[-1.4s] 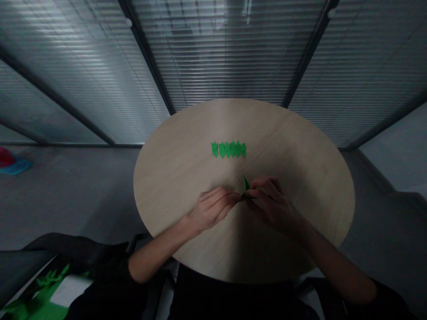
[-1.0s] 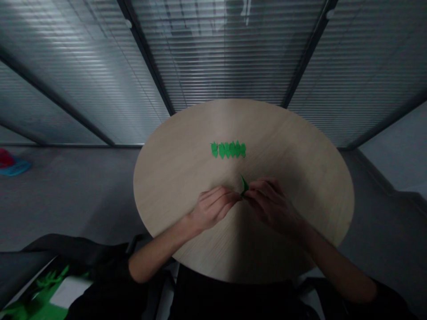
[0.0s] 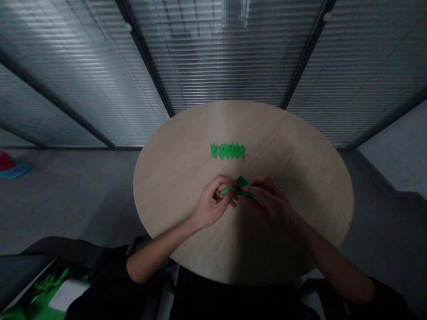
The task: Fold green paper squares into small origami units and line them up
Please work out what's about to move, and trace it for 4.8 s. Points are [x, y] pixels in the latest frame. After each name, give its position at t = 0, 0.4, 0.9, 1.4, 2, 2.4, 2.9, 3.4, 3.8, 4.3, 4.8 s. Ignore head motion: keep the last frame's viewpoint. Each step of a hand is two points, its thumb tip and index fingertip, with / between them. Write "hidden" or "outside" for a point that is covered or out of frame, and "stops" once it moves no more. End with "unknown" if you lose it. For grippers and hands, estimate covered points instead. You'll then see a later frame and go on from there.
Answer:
left hand: [236, 191]/[235, 189] [238, 196]/[240, 196] [236, 195]/[236, 196] [237, 196]/[234, 195] [236, 192]/[233, 194] [237, 197]/[232, 198] [240, 194]/[233, 197] stops
right hand: [247, 197]/[241, 191] [249, 197]/[243, 193] [249, 195]/[246, 192] [248, 192]/[251, 194] [253, 191]/[255, 192] stops

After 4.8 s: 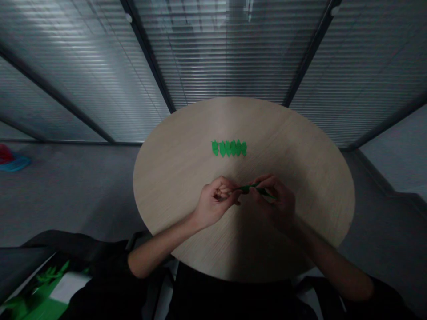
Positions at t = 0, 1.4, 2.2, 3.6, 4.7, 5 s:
folded green paper: [246, 188] [246, 188] [245, 187] [238, 188] [237, 193] [233, 193]
left hand: [242, 192]/[235, 192] [236, 185]/[240, 185] [242, 193]/[240, 190] [242, 195]/[242, 181] [244, 198]/[242, 193] [244, 198]/[239, 192]
right hand: [251, 189]/[258, 191] [252, 186]/[258, 185] [248, 189]/[253, 188] [248, 190]/[249, 188] [250, 192]/[250, 192] [248, 194]/[245, 195]

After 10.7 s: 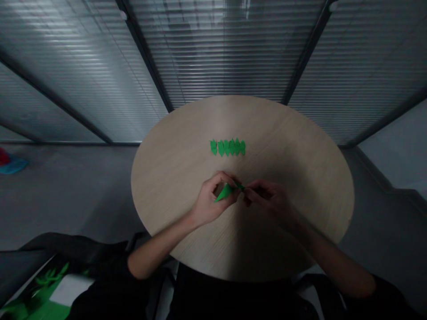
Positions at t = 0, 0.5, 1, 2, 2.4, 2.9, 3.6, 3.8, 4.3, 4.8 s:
folded green paper: [228, 190] [229, 191] [230, 191] [236, 191] [238, 187] [241, 187] [240, 188] [238, 183] [242, 185] [242, 194]
left hand: [239, 193]/[234, 191] [240, 194]/[234, 193] [240, 195]/[236, 193] [241, 199]/[243, 188] [240, 197]/[242, 181] [241, 197]/[236, 192] [243, 199]/[237, 194] [236, 190]/[233, 190] [233, 184]/[233, 191] [238, 191]/[237, 190]
right hand: [244, 191]/[245, 195] [243, 192]/[242, 198] [244, 192]/[243, 197] [244, 192]/[241, 194] [245, 189]/[244, 192] [244, 190]/[245, 192] [243, 191]/[244, 193] [241, 193]/[241, 191] [256, 183]/[250, 178] [248, 193]/[245, 190]

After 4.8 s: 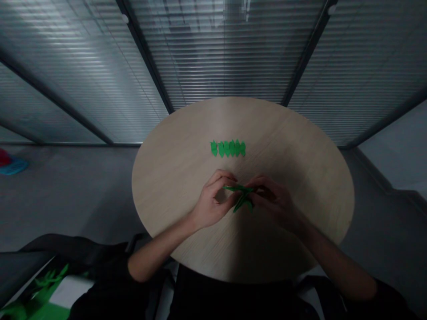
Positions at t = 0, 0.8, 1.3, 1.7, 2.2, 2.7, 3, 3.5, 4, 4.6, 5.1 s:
folded green paper: [243, 195] [246, 187] [246, 186] [246, 185] [249, 185] [245, 188] [243, 190] stops
left hand: [239, 192]/[238, 191] [239, 196]/[242, 194] [235, 190]/[243, 190] [234, 188]/[238, 189] [236, 191]/[238, 191] [238, 192]/[237, 192] [235, 190]/[232, 193] [235, 189]/[226, 191] [239, 189]/[225, 190] [237, 188]/[226, 186] [234, 194]/[231, 195]

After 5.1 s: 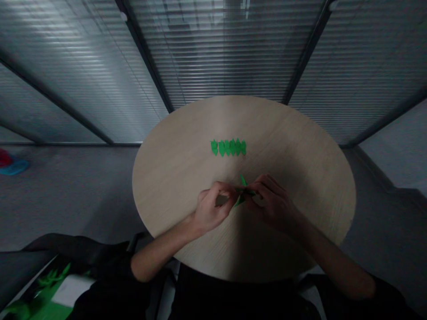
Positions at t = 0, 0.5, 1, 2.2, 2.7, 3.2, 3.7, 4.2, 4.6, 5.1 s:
folded green paper: [243, 192] [241, 193] [240, 194] [242, 184] stops
left hand: [235, 194]/[232, 195] [234, 191]/[230, 193] [234, 191]/[231, 192] [243, 186]/[237, 183] [247, 194]/[236, 193] [249, 195]/[237, 189] [245, 190]/[240, 184] [242, 191]/[230, 192] [235, 181]/[235, 186] [235, 179]/[230, 184]
right hand: [247, 194]/[245, 194] [246, 194]/[244, 193] [247, 195]/[243, 195] [249, 190]/[245, 189] [251, 186]/[255, 178] [247, 192]/[244, 186] [244, 189]/[246, 179] [243, 191]/[245, 181] [245, 188]/[247, 177] [259, 177]/[259, 173]

